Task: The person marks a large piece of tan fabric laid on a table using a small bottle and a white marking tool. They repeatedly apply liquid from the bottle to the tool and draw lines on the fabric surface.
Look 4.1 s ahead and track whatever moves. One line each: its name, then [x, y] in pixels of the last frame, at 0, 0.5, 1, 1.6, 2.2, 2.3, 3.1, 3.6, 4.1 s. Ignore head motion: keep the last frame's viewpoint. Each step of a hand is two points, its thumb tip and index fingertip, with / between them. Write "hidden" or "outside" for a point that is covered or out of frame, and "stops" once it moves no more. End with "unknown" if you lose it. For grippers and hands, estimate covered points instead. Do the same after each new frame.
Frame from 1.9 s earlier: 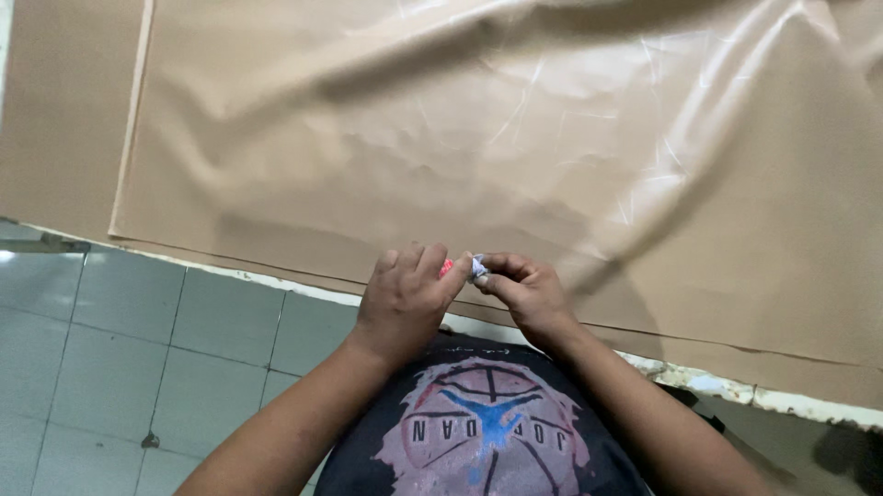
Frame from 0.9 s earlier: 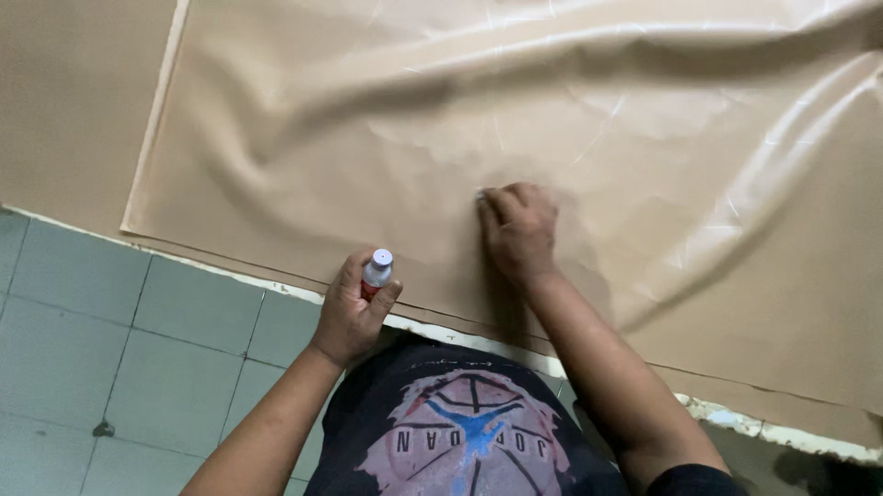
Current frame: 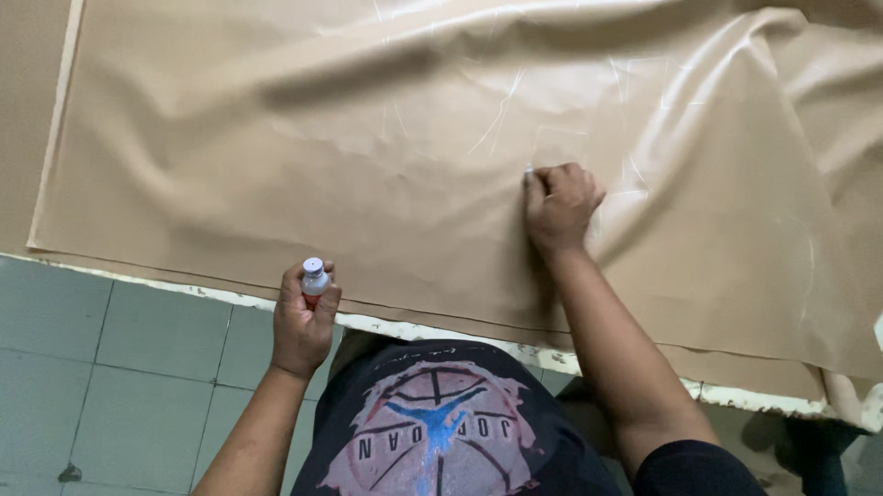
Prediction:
small white bottle with red label: [315, 282] [317, 282] [338, 289] [406, 279] stops
small white marking wad: [530, 171] [573, 175] [687, 268] [584, 259] [582, 331] [582, 292] [521, 338] [532, 318] [506, 281]
left hand: [338, 286]/[323, 267] [341, 285]/[324, 267] [363, 292]/[337, 271] [431, 283]/[405, 250] [433, 283]/[406, 254] stops
right hand: [524, 176]/[532, 177] [571, 168]/[578, 173] [689, 269]/[692, 271] [588, 258]/[593, 256] [585, 332]/[591, 329] [589, 298]/[593, 296] [531, 349]/[534, 344] [542, 316]/[546, 313] [516, 289]/[521, 288]

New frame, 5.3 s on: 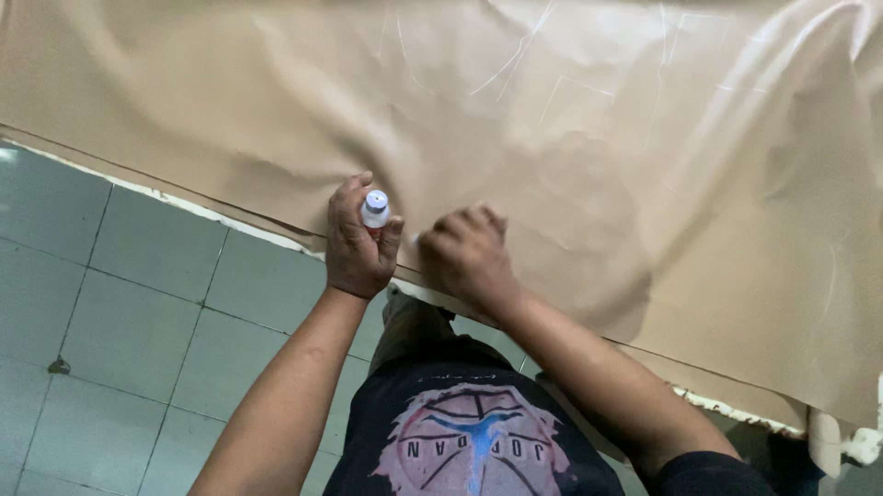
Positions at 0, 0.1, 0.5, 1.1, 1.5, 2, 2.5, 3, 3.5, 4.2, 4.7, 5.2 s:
small white bottle with red label: [374, 215] [375, 215] [381, 216] [511, 247] [591, 265] [614, 256] [530, 235] [462, 229] stops
small white marking wad: [422, 244] [416, 245] [439, 232] [601, 260] [607, 271] [599, 256] [624, 218] [636, 210] [601, 172] [581, 294] [655, 251] [678, 236]
left hand: [402, 219]/[366, 183] [403, 220]/[371, 186] [408, 221]/[376, 189] [519, 266]/[519, 225] [589, 284]/[616, 252] [604, 272]/[622, 259] [551, 252]/[533, 215] [490, 235]/[457, 202] [486, 238]/[458, 206] [485, 235]/[460, 209] [480, 235]/[454, 213] [482, 236]/[452, 210]
right hand: [444, 238]/[434, 226] [436, 234]/[433, 227] [462, 233]/[447, 222] [618, 266]/[611, 244] [617, 278]/[608, 259] [604, 258]/[585, 242] [630, 220]/[629, 207] [630, 224]/[635, 220] [605, 173]/[605, 171] [592, 305]/[591, 299] [657, 253]/[657, 252] [675, 236]/[677, 232]

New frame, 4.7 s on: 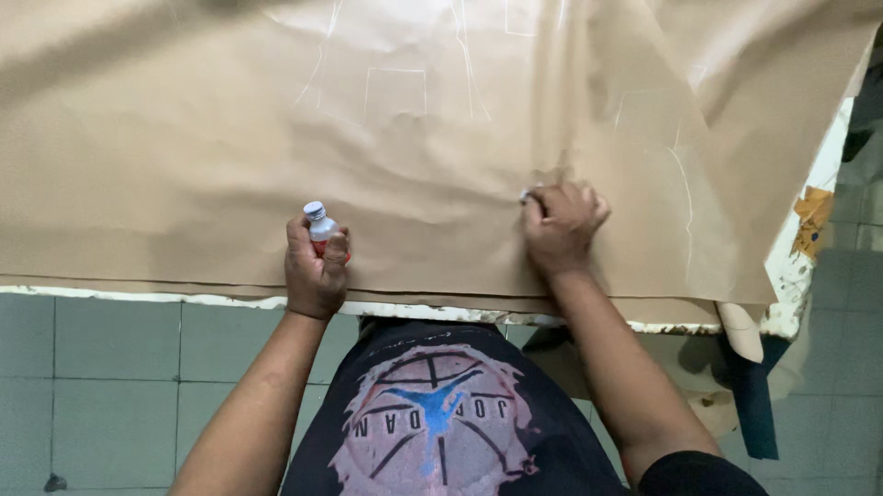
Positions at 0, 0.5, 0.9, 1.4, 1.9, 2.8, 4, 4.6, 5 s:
small white bottle with red label: [323, 231] [321, 233] [320, 235] [318, 237] [319, 236] [301, 228] [324, 247] [326, 254] [330, 254]
small white marking wad: [526, 198] [541, 178] [541, 209] [575, 156] [595, 151] [542, 277] [445, 252] [446, 256] [445, 243]
left hand: [342, 234]/[323, 220] [344, 234]/[320, 218] [343, 236]/[317, 219] [344, 238]/[315, 221] [343, 236]/[308, 217] [307, 218]/[299, 208] [349, 255]/[327, 227] [350, 263]/[325, 232] [353, 263]/[325, 231]
right hand: [528, 199]/[528, 198] [538, 179]/[539, 175] [544, 211]/[543, 205] [582, 155]/[587, 155] [593, 148]/[593, 143] [550, 271]/[554, 268] [448, 261]/[450, 256] [450, 255]/[446, 247] [442, 239]/[440, 243]

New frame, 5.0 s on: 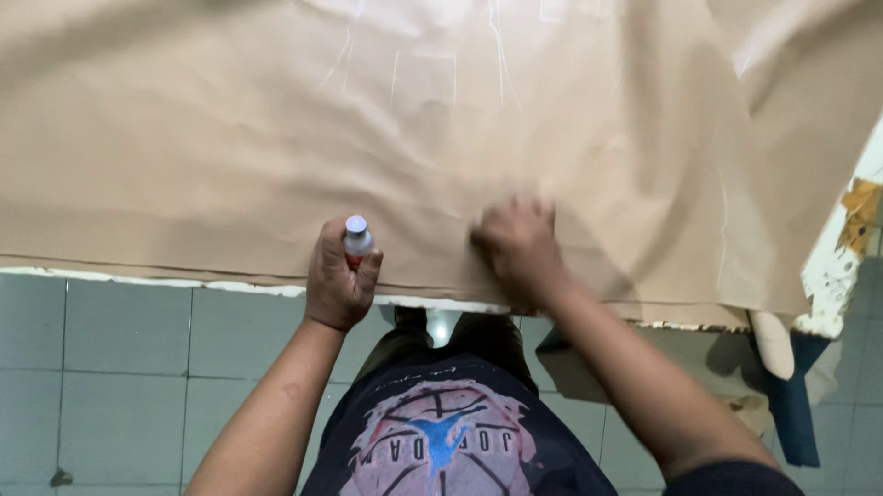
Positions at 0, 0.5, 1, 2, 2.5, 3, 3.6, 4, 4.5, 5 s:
small white bottle with red label: [357, 242] [351, 233] [565, 272] [514, 246] [507, 258] [501, 255] [493, 234] [496, 243] stops
small white marking wad: [476, 233] [464, 207] [614, 260] outside outside [845, 23] [663, 149] [604, 179] [667, 161] [694, 244]
large tan fabric sheet: [373, 110] [373, 110] [373, 110] [373, 110] [515, 102] [530, 122] [552, 152] stops
left hand: [382, 252]/[353, 218] [378, 235]/[347, 204] [575, 297]/[577, 253] [530, 261]/[518, 232] [522, 268]/[505, 243] [518, 267]/[502, 247] [511, 247]/[500, 217] [518, 253]/[508, 219] [512, 259]/[504, 230] [511, 262]/[501, 234]
right hand: [472, 229]/[470, 233] [470, 207]/[464, 206] [631, 283]/[620, 263] outside outside unknown

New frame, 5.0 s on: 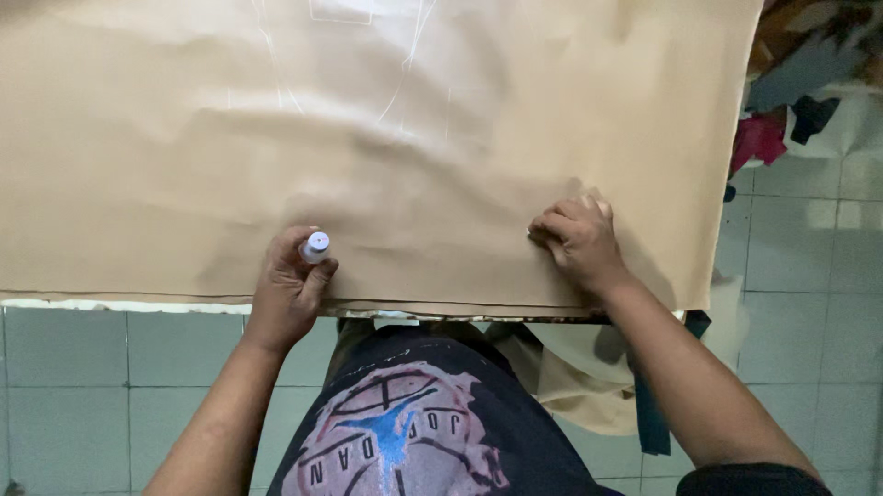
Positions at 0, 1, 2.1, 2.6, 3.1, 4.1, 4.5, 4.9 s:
small white bottle with red label: [313, 251] [307, 253] [314, 257] [312, 258] [310, 259] [303, 262] stops
small white marking wad: [533, 233] [532, 277] [493, 247] [491, 259] [434, 246] [424, 301] [425, 307] [509, 286]
left hand: [333, 263]/[318, 235] [332, 257]/[308, 228] [331, 263]/[310, 234] [333, 263]/[309, 235] [334, 264]/[307, 234] [330, 268]/[298, 238] stops
right hand: [530, 225]/[531, 220] [542, 274]/[543, 275] [505, 259]/[508, 259] [496, 273]/[496, 273] [447, 249]/[453, 247] [428, 287]/[427, 284] [419, 304]/[420, 300] [400, 300]/[393, 297]

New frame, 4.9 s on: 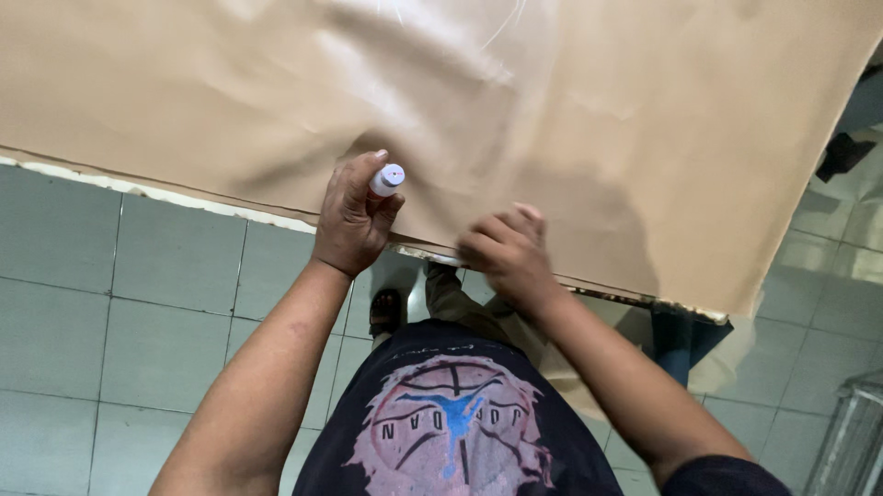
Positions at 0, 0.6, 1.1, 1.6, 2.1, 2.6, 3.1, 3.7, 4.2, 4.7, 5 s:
small white bottle with red label: [384, 185] [402, 180] [612, 218] [566, 201] [505, 178] [504, 193] [501, 194] [508, 182] [508, 185] [651, 160] [615, 107]
small white marking wad: [579, 253] [717, 246] [619, 220] [623, 206] [674, 206] [695, 187] [752, 139] [607, 155] [599, 179] [707, 228] [698, 159]
large tan fabric sheet: [421, 94] [421, 94] [421, 94] [421, 94] [449, 79] [471, 87] [492, 88] [504, 81] [528, 86] [568, 89] [564, 66]
left hand: [404, 196]/[385, 155] [420, 196]/[415, 157] [594, 238]/[626, 201] [556, 225]/[577, 183] [513, 201]/[511, 163] [505, 215]/[510, 174] [500, 216]/[510, 174] [510, 204]/[517, 160] [509, 206]/[518, 163] [642, 189]/[675, 142] [613, 134]/[644, 84]
right hand: [469, 246]/[463, 241] [705, 246]/[714, 246] [627, 234]/[624, 220] [638, 208]/[632, 200] [688, 200]/[695, 195] [688, 205]/[694, 200] [751, 132]/[757, 138] [605, 170]/[611, 166] [601, 190]/[605, 188] [711, 228]/[712, 225] [701, 159]/[710, 154]

